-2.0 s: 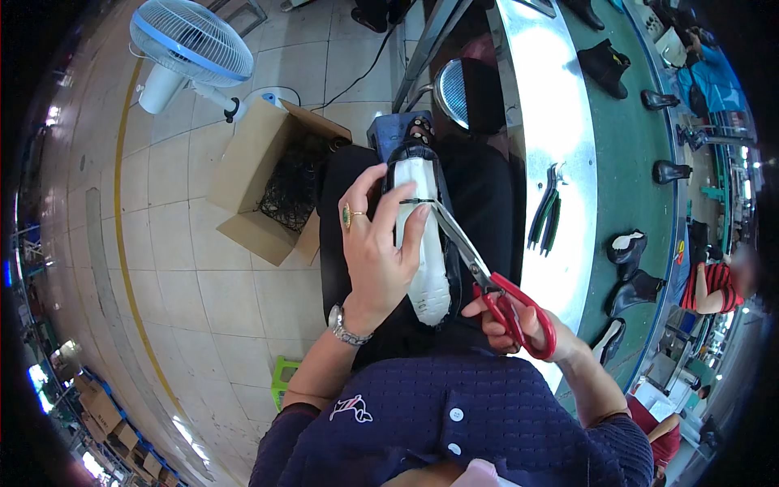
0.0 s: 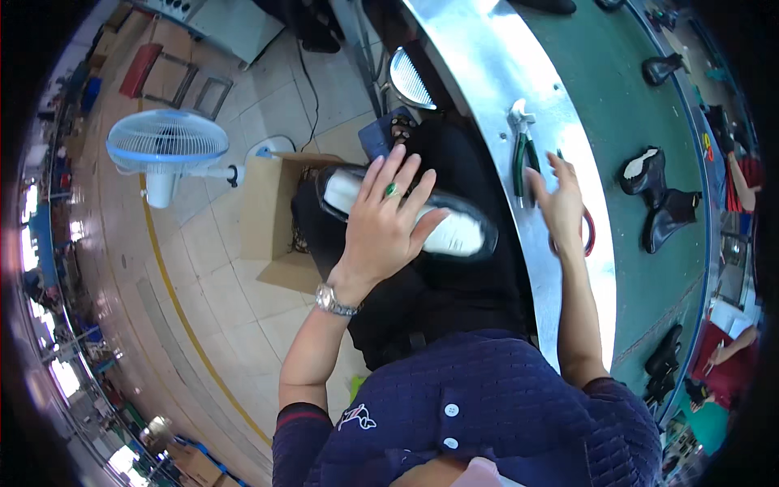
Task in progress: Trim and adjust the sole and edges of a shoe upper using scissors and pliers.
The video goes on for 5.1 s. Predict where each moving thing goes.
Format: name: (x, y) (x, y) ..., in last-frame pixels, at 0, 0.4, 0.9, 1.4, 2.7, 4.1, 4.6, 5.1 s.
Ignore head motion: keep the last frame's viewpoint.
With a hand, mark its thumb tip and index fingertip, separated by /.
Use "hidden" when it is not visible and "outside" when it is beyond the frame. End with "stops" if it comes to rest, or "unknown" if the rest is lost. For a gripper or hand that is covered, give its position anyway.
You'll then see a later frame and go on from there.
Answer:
green-handled lasting pliers: (523, 141) (526, 145) (471, 129) (479, 146) (434, 117) (399, 129) (385, 146) (361, 159)
black ankle boot with white insole: (408, 214) (402, 144) (398, 161) (417, 161) (404, 158) stops
left hand: (437, 217)/(429, 180) (409, 115)/(405, 103) (432, 179)/(390, 107) (439, 185)/(420, 134) (441, 171)/(413, 127) (401, 179)/(386, 147) (393, 193)/(358, 149) (385, 197)/(344, 155)
right hand: (538, 179)/(560, 162) (522, 150)/(521, 145) (471, 155)/(447, 113) (506, 171)/(476, 128) (461, 136)/(439, 90) (438, 158)/(402, 108) (427, 165)/(393, 118) (405, 177)/(375, 129)

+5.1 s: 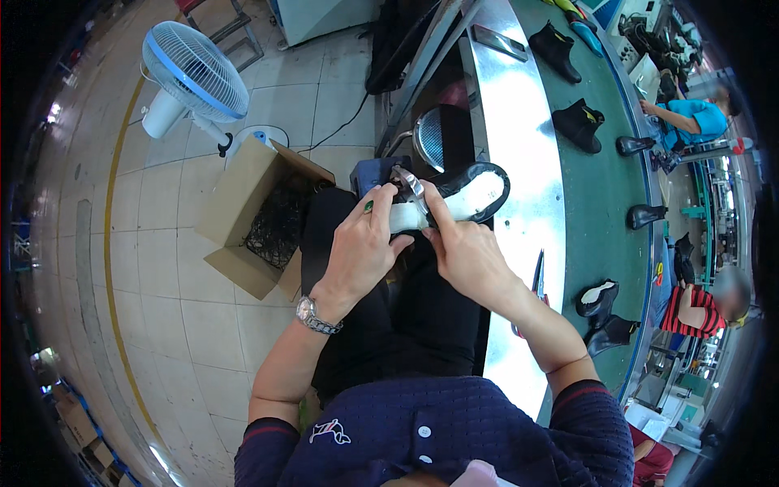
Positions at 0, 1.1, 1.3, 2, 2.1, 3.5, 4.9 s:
green-handled lasting pliers: (420, 201) (382, 287) (390, 291) (379, 214) (374, 222) (395, 310) (379, 344)
black ankle boot with white insole: (436, 208) (381, 266) stops
left hand: (403, 239)/(390, 188) (355, 299)/(348, 288) (359, 298)/(354, 270) (374, 252)/(366, 225) (371, 251)/(364, 224) (351, 285)/(359, 251) (393, 351)/(353, 269)
right hand: (435, 230)/(430, 179) (423, 313)/(380, 270) (428, 313)/(385, 274) (398, 234)/(355, 190) (405, 237)/(358, 196) (443, 300)/(379, 308) (416, 337)/(351, 329)

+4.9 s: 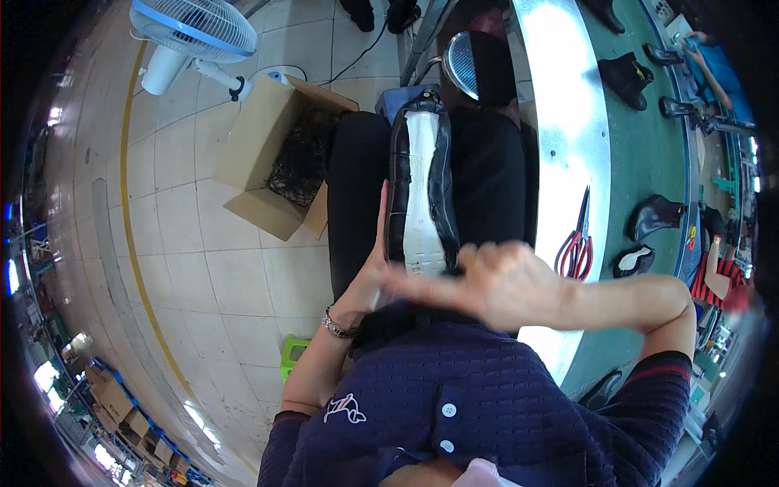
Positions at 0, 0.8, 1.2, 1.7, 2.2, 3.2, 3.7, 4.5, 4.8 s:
green-handled lasting pliers: (426, 285) (551, 187) (513, 270) (504, 275) (572, 222) (577, 228) stops
black ankle boot with white insole: (421, 195) (440, 183) (459, 234) (456, 241) (470, 261) (643, 183) (646, 195) stops
black ankle boot with white insole: (626, 79) (626, 79) (626, 79) (626, 79) (626, 79) (626, 79) (633, 94) (603, 196) (492, 206)
left hand: (436, 290)/(391, 198) (454, 246)/(413, 150) (442, 287)/(433, 170) (471, 228)/(442, 184) (449, 175)/(478, 227) (407, 182)/(431, 193) (419, 189)/(438, 197) (512, 249)/(525, 146) (464, 266)/(456, 178)
right hand: (465, 276)/(394, 267) (549, 199)/(523, 195) (503, 270)/(486, 278) (489, 282)/(508, 298) (569, 235)/(576, 214) (636, 192)/(635, 201) (603, 77)/(623, 78) (659, 145)/(653, 165) (526, 143)/(516, 152)

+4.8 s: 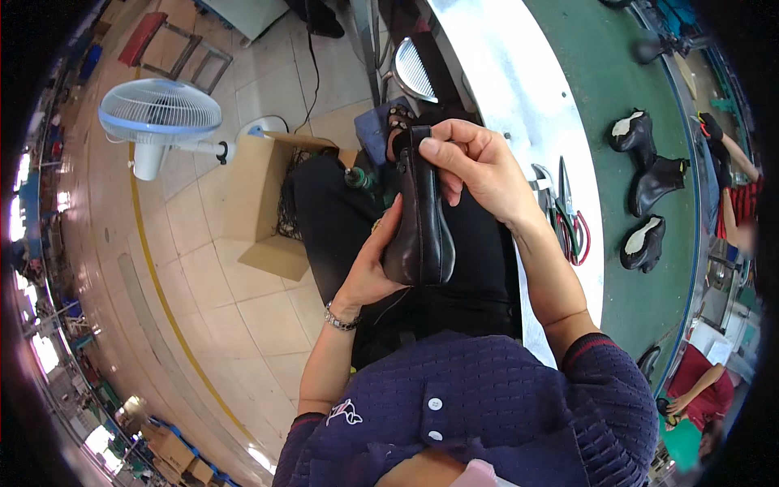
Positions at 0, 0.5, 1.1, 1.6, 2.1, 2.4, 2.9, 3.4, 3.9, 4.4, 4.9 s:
green-handled lasting pliers: (553, 207) (548, 197) (473, 189) (360, 172) (372, 169) (364, 156) (330, 145) (296, 129) (417, 143) (451, 177) (466, 231)
black ankle boot with white insole: (419, 219) (330, 225) (372, 226) (377, 223) (377, 222) (383, 221) (382, 213) (372, 224) (386, 219) (386, 208) (393, 229)
black zip tie: hidden (298, 290) (350, 199) (351, 198) (350, 196) (359, 196) (362, 193) (350, 195) (364, 193) (396, 297) hidden
left hand: (426, 280)/(397, 196) (329, 275)/(317, 241) (353, 206)/(342, 181) (332, 167)/(322, 152) (328, 172)/(322, 157) (333, 188)/(331, 162) (332, 193)/(332, 154) (330, 179)/(316, 162) (396, 242)/(370, 197) (404, 307)/(359, 205) (391, 188)/(395, 186)
right hand: (427, 145)/(426, 156) (543, 200)/(557, 177) (490, 215)/(474, 178) (387, 192)/(375, 149) (402, 194)/(381, 145) (418, 178)/(375, 137) (387, 156)/(338, 105) (361, 156)/(301, 87) (423, 184)/(420, 135) (419, 261)/(439, 193) (474, 245)/(458, 235)

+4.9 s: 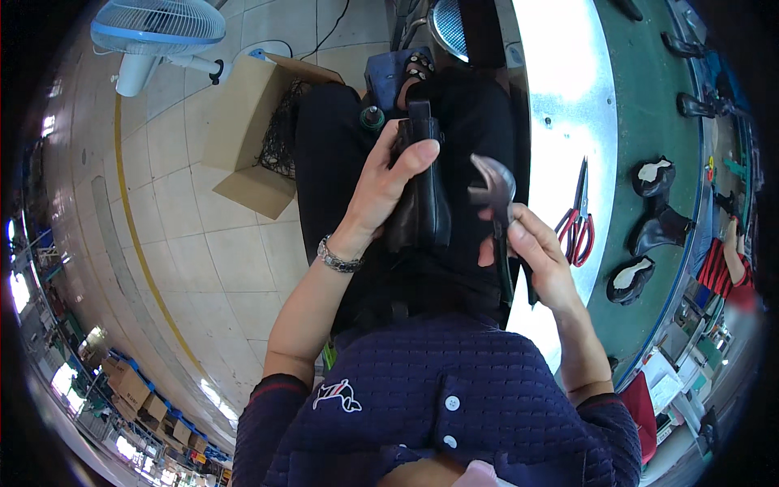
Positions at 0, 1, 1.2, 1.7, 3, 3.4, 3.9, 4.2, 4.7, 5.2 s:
red-handled scissors: (579, 219) (579, 219) (579, 219) (577, 214) (456, 234) (560, 186) (564, 220) (561, 235) stops
green-handled lasting pliers: (503, 214) (488, 245) (524, 209) (559, 143) (559, 143) (559, 143) (559, 143) (559, 143) (563, 135) (588, 168)
black ankle boot with white insole: (417, 189) (423, 190) (428, 183) (360, 155) (418, 166) (417, 164) (387, 193) (390, 180) (397, 188) (460, 86)
black zip tie: hidden hidden hidden (321, 215) (388, 128) (309, 130) (216, 144) (171, 156) hidden hidden
left hand: (432, 143)/(428, 140) (435, 175)/(421, 126) (417, 243)/(406, 134) (357, 243)/(358, 183) (387, 151)/(346, 108) (403, 131)/(392, 119) (345, 143)/(311, 128) (214, 126)/(193, 114) (418, 147)/(423, 96) (484, 68)/(484, 47)
right hand: (505, 230)/(486, 213) (474, 236)/(500, 276) (514, 192)/(511, 225) (572, 208)/(589, 194) (485, 230)/(475, 281) (566, 190)/(547, 204) (574, 221)/(587, 214) (565, 172)/(591, 154) (545, 143)/(575, 127) (587, 159)/(576, 148)

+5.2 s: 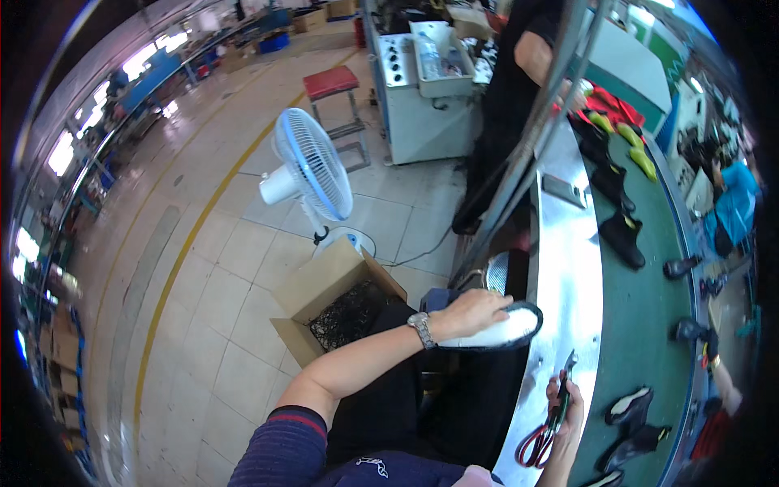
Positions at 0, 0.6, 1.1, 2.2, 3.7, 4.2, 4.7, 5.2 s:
green-handled lasting pliers: (565, 385) (534, 345) (519, 362) (528, 331) (505, 320) (487, 322) (475, 324) (487, 360)
black ankle boot with white insole: (487, 328) (494, 339) (487, 343) (481, 335) (484, 328) (480, 329) (485, 329) (436, 365)
left hand: (505, 317)/(509, 302) (504, 324)/(498, 293) (476, 367)/(498, 325) (484, 357)/(498, 324) (470, 346)/(477, 320) (456, 350)/(462, 313) (450, 350)/(459, 308) (433, 395)/(411, 344)
right hand: (567, 380)/(561, 373) (526, 364)/(525, 327) (512, 382)/(522, 347) (527, 348)/(535, 312) (505, 346)/(516, 299) (493, 345)/(498, 302) (480, 348)/(488, 305) (494, 387)/(497, 350)

